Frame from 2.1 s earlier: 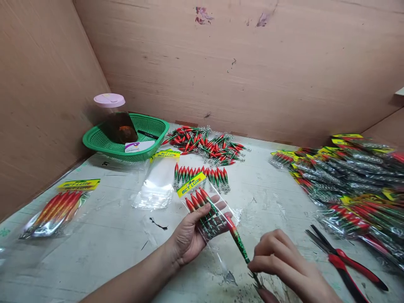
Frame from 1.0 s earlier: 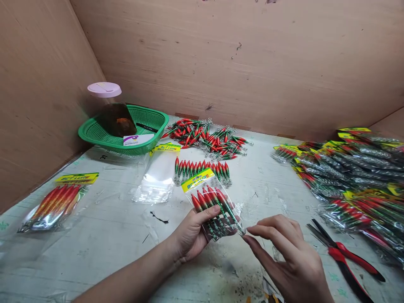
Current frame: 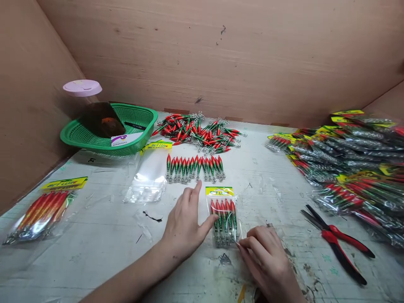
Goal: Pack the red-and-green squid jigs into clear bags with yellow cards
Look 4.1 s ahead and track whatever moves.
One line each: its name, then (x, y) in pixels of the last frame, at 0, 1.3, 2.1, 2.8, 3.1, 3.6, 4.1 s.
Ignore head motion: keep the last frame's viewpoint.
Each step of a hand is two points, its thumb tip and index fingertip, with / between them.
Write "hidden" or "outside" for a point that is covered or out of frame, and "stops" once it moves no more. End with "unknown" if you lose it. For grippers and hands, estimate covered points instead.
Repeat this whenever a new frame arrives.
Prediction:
clear bag with yellow card: (223, 216) (225, 220) (225, 216) (226, 215) (225, 216) (226, 242) (225, 246)
red-and-green squid jig: (234, 216) (234, 217) (234, 213) (236, 216) (236, 216) (237, 241) (237, 245)
left hand: (221, 220)/(209, 188) (220, 253)/(207, 224) (217, 248)/(231, 219) (205, 254)/(223, 252) (218, 262)/(221, 264) (204, 282)/(216, 293) (207, 268)/(211, 280)
right hand: (245, 242)/(242, 249) (218, 265)/(222, 274) (238, 249)/(231, 236) (298, 233)/(296, 225) (255, 272)/(238, 262) (258, 288)/(251, 292) (247, 264)/(242, 273)

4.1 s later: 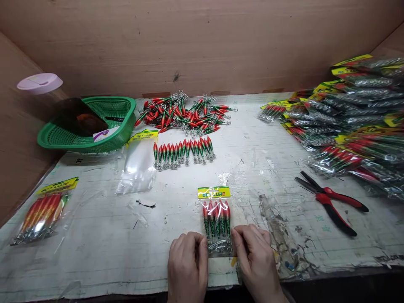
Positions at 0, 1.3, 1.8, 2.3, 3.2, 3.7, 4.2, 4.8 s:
clear bag with yellow card: (217, 221) outside hidden hidden hidden hidden hidden hidden
clear bag with yellow card: (138, 163) (138, 163) (138, 163) (132, 167) (148, 166) (137, 171) (133, 175) (134, 171)
red-and-green squid jig: (210, 146) (210, 146) (210, 146) (210, 146) (210, 146) (218, 143) (171, 206) (166, 183)
right hand: (236, 233)/(232, 242) outside (253, 180)/(248, 171) (236, 197)/(233, 194) (198, 168)/(195, 169) (221, 156)/(218, 156) (180, 225)/(173, 234) (174, 210)/(167, 211)

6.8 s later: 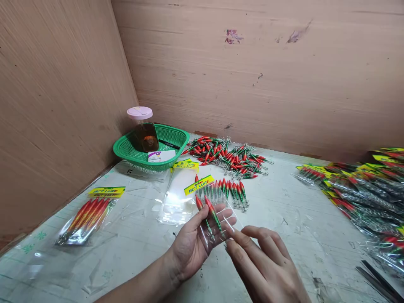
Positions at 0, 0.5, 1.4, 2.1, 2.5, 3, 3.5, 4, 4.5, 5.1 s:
red-and-green squid jig: (215, 216) (206, 211) (207, 214) (208, 213) (209, 214) (204, 213) (205, 215) stops
red-and-green squid jig: (243, 191) (243, 191) hidden (213, 212) stops
red-and-green squid jig: (239, 191) (239, 191) (239, 191) (239, 191) (239, 191) (243, 194) (235, 238) (218, 211) stops
left hand: (208, 206)/(223, 207) (208, 205)/(216, 201) (212, 208)/(220, 209) (212, 210)/(221, 208) (216, 213)/(223, 210) (212, 211)/(218, 208) (213, 213)/(219, 210) (216, 213)/(222, 212) (217, 215)/(224, 216) (218, 219)/(224, 218)
right hand: (240, 254)/(225, 243) (255, 205)/(252, 203) unknown

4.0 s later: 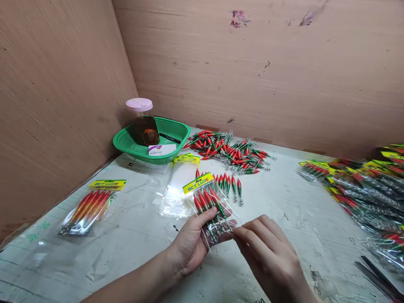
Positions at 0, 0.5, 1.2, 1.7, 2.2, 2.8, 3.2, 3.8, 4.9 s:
clear bag with yellow card: (210, 210) (210, 210) (210, 210) (207, 209) (208, 209) (214, 212) (217, 214) (241, 246) (244, 247)
red-and-green squid jig: (201, 213) (200, 214) (200, 214) (197, 211) (199, 213) (202, 216) (204, 217) (232, 248) (234, 247)
red-and-green squid jig: (206, 210) (205, 209) (206, 210) (203, 208) (204, 209) (207, 212) (210, 213) (237, 248) (239, 248)
red-and-green squid jig: (211, 207) (210, 207) (212, 207) (209, 205) (209, 206) (213, 209) (215, 211) (242, 248) (245, 247)
red-and-green squid jig: (218, 205) (218, 207) (219, 205) (215, 203) (215, 203) (219, 206) (221, 209) (248, 248) (250, 248)
red-and-green squid jig: (239, 189) (239, 189) (239, 189) (239, 187) (244, 235) (227, 209) (229, 210) (255, 247) (256, 249)
left hand: (216, 207)/(222, 206) (218, 209)/(225, 210) (219, 213)/(225, 212) (211, 203)/(218, 201) (214, 206)/(220, 204) (218, 211)/(226, 209) (222, 213)/(230, 214) (244, 281)/(236, 226) (246, 293)/(241, 241)
right hand: (240, 236)/(231, 237) (241, 224)/(245, 232) (239, 230)/(234, 228) (243, 201)/(242, 199) (259, 264)/(250, 256) (252, 242)/(245, 243) (254, 241)/(252, 246) (269, 286)/(264, 295) (279, 295)/(273, 284)

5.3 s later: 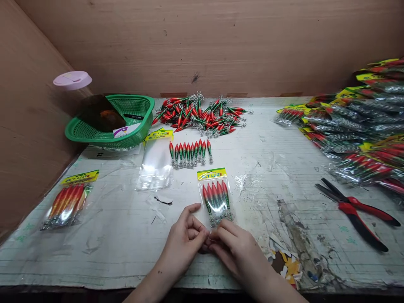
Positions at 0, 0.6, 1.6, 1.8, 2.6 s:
clear bag with yellow card: (216, 199) (215, 202) (221, 217) (223, 219) (227, 220)
red-and-green squid jig: (206, 200) (205, 203) (211, 220) (214, 219) (217, 218)
red-and-green squid jig: (211, 199) (210, 202) (216, 218) (219, 219) (222, 218)
red-and-green squid jig: (216, 199) (214, 201) (221, 217) (224, 218) (228, 218)
red-and-green squid jig: (221, 197) (219, 200) (227, 216) (229, 217) (233, 217)
red-and-green squid jig: (226, 196) (224, 198) (232, 215) (235, 216) (239, 218)
left hand: (211, 229)/(200, 208) (210, 229)/(196, 206) (207, 261)/(214, 263) (210, 269)/(217, 267) (213, 264)/(222, 264)
right hand: (215, 242)/(210, 247) (265, 232)/(267, 239) (259, 270)/(246, 274) (261, 279)/(242, 272) (258, 268)/(246, 265)

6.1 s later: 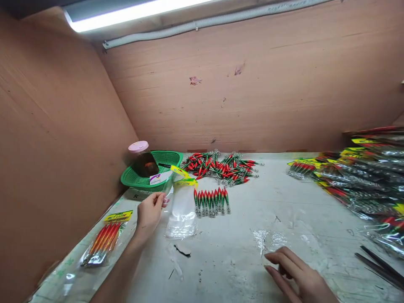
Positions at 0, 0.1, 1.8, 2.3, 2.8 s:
clear bag with yellow card: (172, 187) (171, 185) (186, 221) (194, 212) (194, 214)
red-and-green squid jig: (227, 198) (227, 198) hidden (205, 223) (207, 224)
left hand: (169, 194)/(168, 198) (176, 198)/(174, 202) (196, 213)/(193, 216) (205, 222)/(209, 219) (193, 212)/(204, 207)
right hand: (264, 267)/(259, 263) (257, 264)/(250, 256) unknown

